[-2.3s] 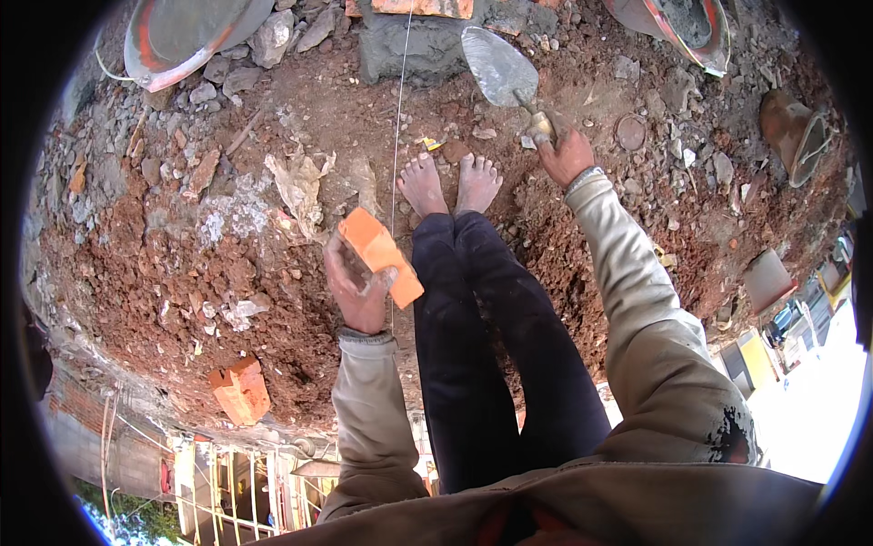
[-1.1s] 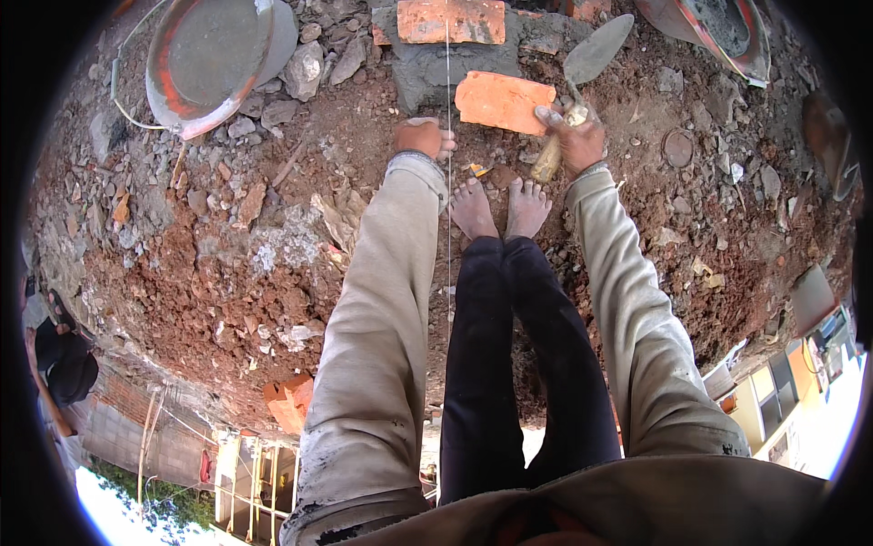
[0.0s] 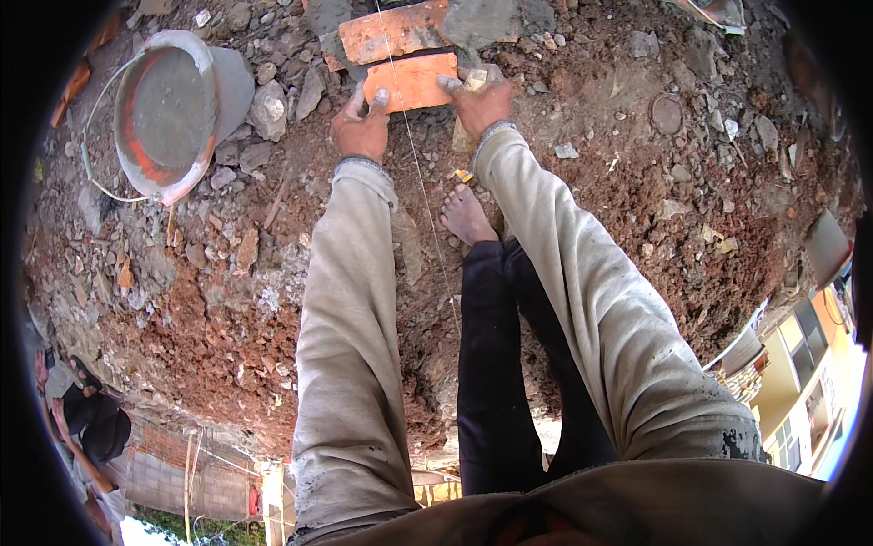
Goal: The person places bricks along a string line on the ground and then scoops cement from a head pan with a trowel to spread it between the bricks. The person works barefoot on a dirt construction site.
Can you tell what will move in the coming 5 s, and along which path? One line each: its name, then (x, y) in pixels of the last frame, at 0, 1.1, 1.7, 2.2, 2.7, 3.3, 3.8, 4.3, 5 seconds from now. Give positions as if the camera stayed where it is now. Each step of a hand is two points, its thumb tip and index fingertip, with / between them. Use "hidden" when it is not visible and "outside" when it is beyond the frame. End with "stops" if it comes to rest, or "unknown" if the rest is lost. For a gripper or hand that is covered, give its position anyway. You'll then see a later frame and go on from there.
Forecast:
steel trowel with pale handle: (476, 61) (473, 110) (453, 113) (458, 111) (453, 110) (468, 114) (459, 108) (459, 105) (471, 101)
left hand: (384, 92)/(370, 82) (415, 114)/(382, 77) (417, 113)/(384, 75) (430, 106)/(381, 74) (426, 107)/(377, 76) (429, 100)/(368, 85) stops
right hand: (442, 81)/(464, 73) (491, 160)/(497, 142) (477, 155)/(485, 140) (482, 153)/(491, 135) (481, 151)/(488, 133) (493, 155)/(501, 137) (486, 146)/(495, 129) (484, 141)/(493, 121) (493, 141)/(505, 122)

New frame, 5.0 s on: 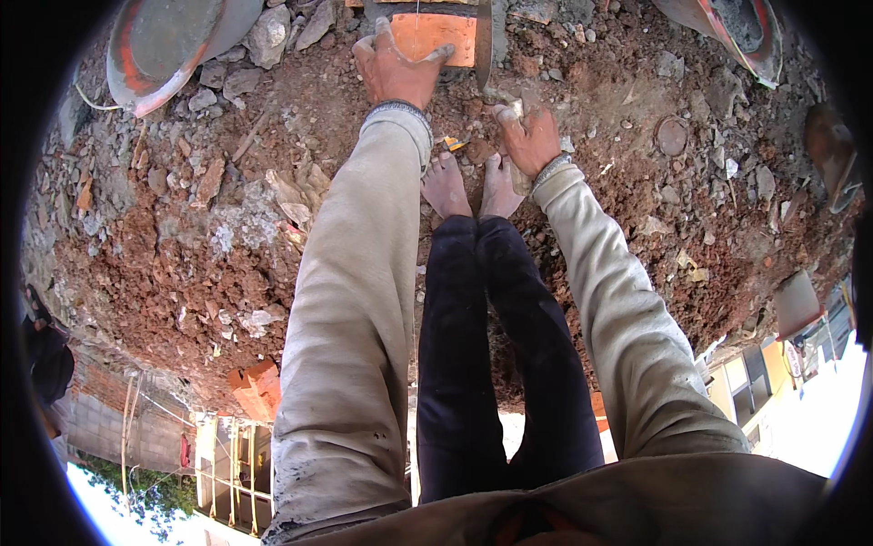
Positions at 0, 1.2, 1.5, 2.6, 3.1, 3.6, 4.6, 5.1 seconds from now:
steel trowel with pale handle: (486, 68) (471, 64) (464, 64) hidden (591, 407) (607, 369) (577, 293) (548, 286)
right hand: (498, 113)/(514, 98) (492, 108)/(505, 91) (488, 105)/(498, 94) (614, 429)/(618, 414) (584, 424)/(589, 413) (581, 396)/(586, 391) (544, 330)/(560, 328) (506, 311)/(519, 311)

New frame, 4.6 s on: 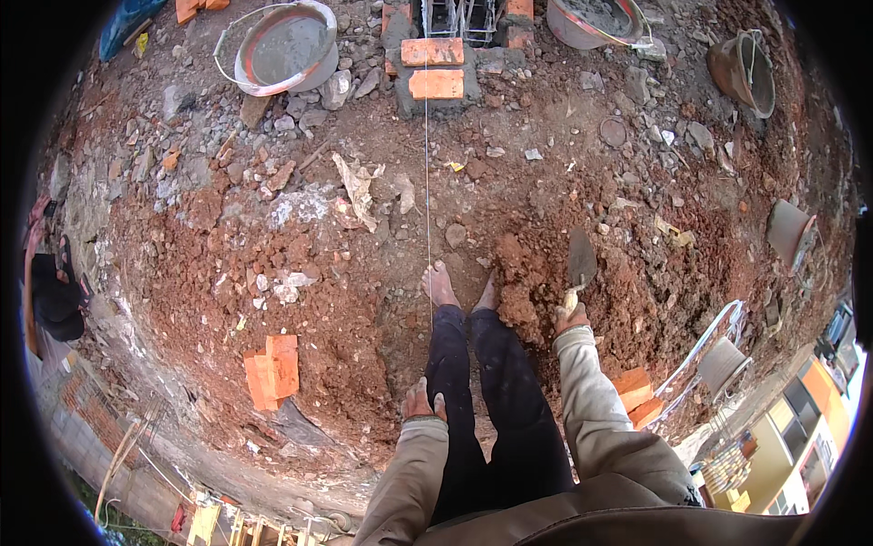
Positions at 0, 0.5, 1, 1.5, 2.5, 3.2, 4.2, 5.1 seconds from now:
steel trowel with pale handle: (580, 268) (554, 271) (571, 306) (594, 366) (648, 276) (635, 278) (638, 280) (541, 283)
left hand: (441, 399)/(422, 380) (450, 386)/(434, 362) (403, 393)/(392, 383) (379, 370)/(378, 362) (336, 322)/(341, 319) (332, 269)/(332, 259) (309, 238)/(312, 233) (345, 402)/(344, 396)
right hand: (559, 310)/(574, 310) (521, 301)/(534, 304) (561, 355)/(577, 347) (578, 414)/(595, 405) (636, 348)/(647, 329) (636, 326)/(644, 309) (631, 306)/(637, 299) (516, 306)/(527, 305)

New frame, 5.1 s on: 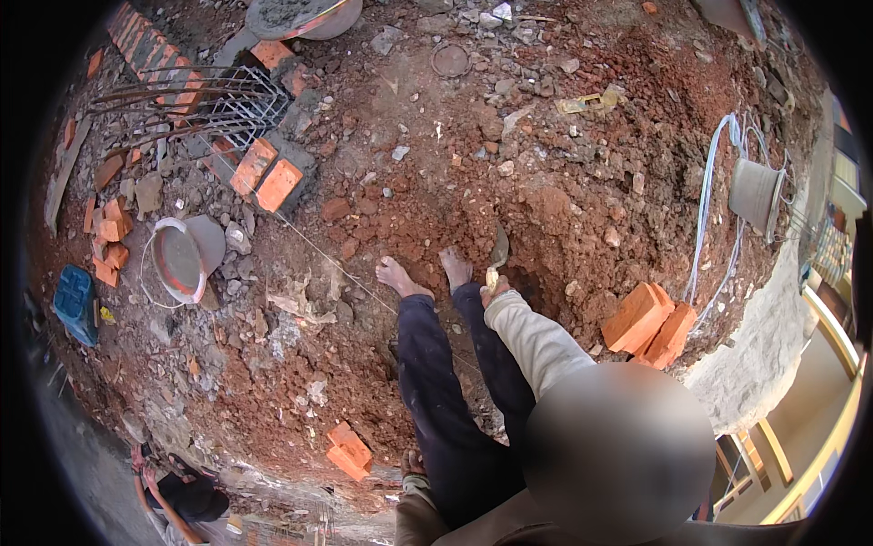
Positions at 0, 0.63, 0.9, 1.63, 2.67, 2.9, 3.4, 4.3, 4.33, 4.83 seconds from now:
steel trowel with pale handle: (498, 254) (475, 223) (459, 199) (456, 272) (427, 271) (442, 265) (500, 331) (550, 338) (563, 339) (573, 314)
left hand: (409, 449)/(410, 443) (441, 450)/(447, 442) (453, 449)/(456, 443) (439, 410)/(440, 403) (487, 415)/(482, 406) (474, 419)/(476, 409) (438, 427)/(443, 418) (307, 445)/(314, 433) (312, 434)/(320, 425) (311, 389)/(322, 386)
right hand: (488, 293)/(500, 282) (471, 269)/(486, 255) (462, 254)/(477, 238) (458, 300)/(467, 278) (464, 279)/(463, 260) (467, 285)/(478, 267) (528, 364)/(548, 350) (554, 369)/(575, 343) (560, 372)/(581, 345) (581, 360)/(612, 322)

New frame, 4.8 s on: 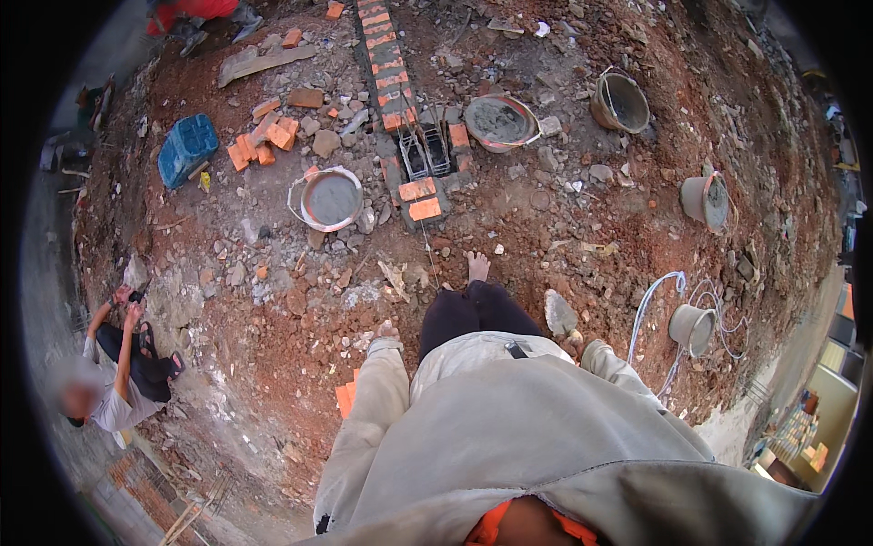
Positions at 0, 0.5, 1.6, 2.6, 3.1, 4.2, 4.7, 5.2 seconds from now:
steel trowel with pale handle: (562, 317) (556, 286) (525, 268) (499, 235) (469, 268) (475, 275) (525, 280) (514, 293)
left hand: (385, 321)/(389, 326) (386, 297)/(390, 299) (451, 351)/(443, 345) (472, 382)/(463, 380) (471, 380)/(462, 378) (463, 380)/(458, 378) (462, 372)/(457, 369) (480, 375)/(471, 366)
right hand: (561, 336)/(577, 332) (578, 310)/(591, 308) (517, 292)/(527, 292) (489, 261)/(499, 260) (464, 295)/(474, 290) (470, 299)/(482, 299) (511, 305)/(521, 304) (512, 317)/(520, 316)

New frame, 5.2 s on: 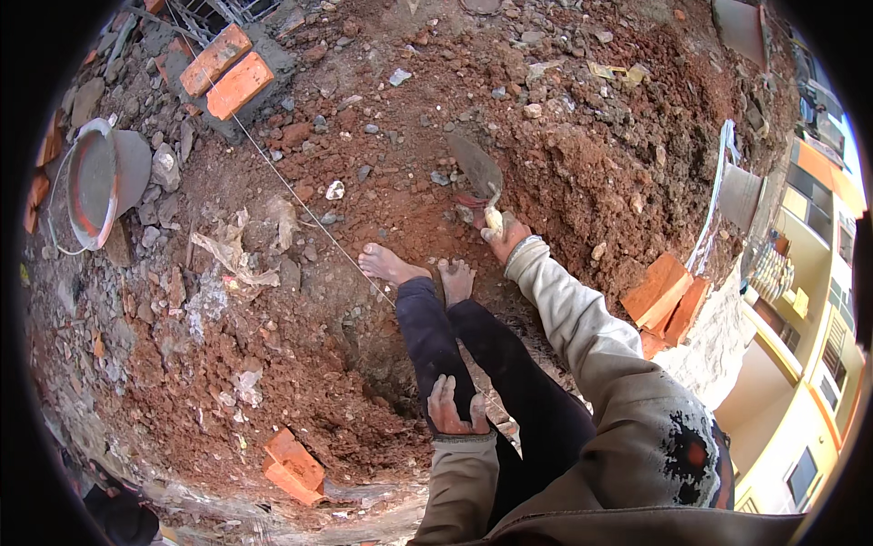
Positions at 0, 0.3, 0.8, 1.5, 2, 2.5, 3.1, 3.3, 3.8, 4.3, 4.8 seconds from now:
steel trowel with pale handle: (482, 177) (523, 145) (492, 134) (423, 140) (401, 118) (383, 171) (404, 211) (401, 203) (392, 89) (381, 87) (325, 58)
left hand: (480, 396)/(453, 378) (477, 399)/(453, 384) (459, 400)/(438, 393) (447, 406)/(428, 397) (446, 403)/(431, 393) (450, 402)/(432, 393) (453, 402)/(437, 393) (455, 400)/(439, 390) (445, 407)/(433, 395) (444, 405)/(430, 396) (439, 399)/(421, 391)
right hand: (492, 228)/(505, 219) (488, 203)/(509, 193) (472, 192)/(491, 185) (417, 188)/(434, 171) (404, 181)/(422, 163) (430, 173)/(433, 155) (436, 213)/(452, 196) (437, 223)/(450, 203) (407, 139)/(419, 124) (402, 139)/(416, 122) (329, 114)/(343, 101)

